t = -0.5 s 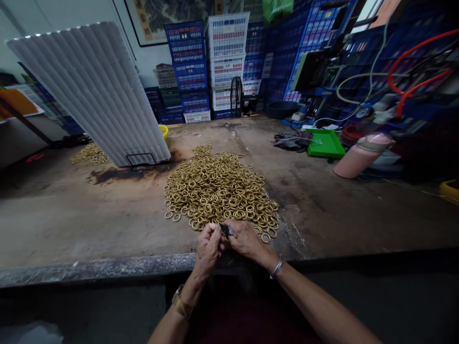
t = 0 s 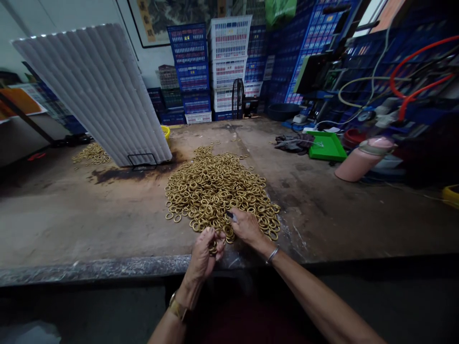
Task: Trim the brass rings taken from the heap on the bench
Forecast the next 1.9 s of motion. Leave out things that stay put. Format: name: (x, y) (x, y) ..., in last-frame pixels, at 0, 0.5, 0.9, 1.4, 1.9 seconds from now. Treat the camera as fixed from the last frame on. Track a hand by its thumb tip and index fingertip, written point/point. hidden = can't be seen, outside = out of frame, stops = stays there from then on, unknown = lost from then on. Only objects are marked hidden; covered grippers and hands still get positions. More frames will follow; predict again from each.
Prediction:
small dark trimming tool: (231, 216) (215, 216) (227, 220) (237, 216) (239, 223)
small bunch of brass rings: (214, 246) (202, 245) (215, 236) (224, 234) (225, 243)
left hand: (214, 229)/(215, 235) (201, 228)/(203, 234) (215, 221)/(215, 222) (224, 225)/(226, 229) (223, 234)/(222, 241)
right hand: (231, 218)/(230, 218) (216, 218)/(214, 219) (224, 221)/(220, 220) (225, 219)/(228, 224) (228, 228)/(229, 233)

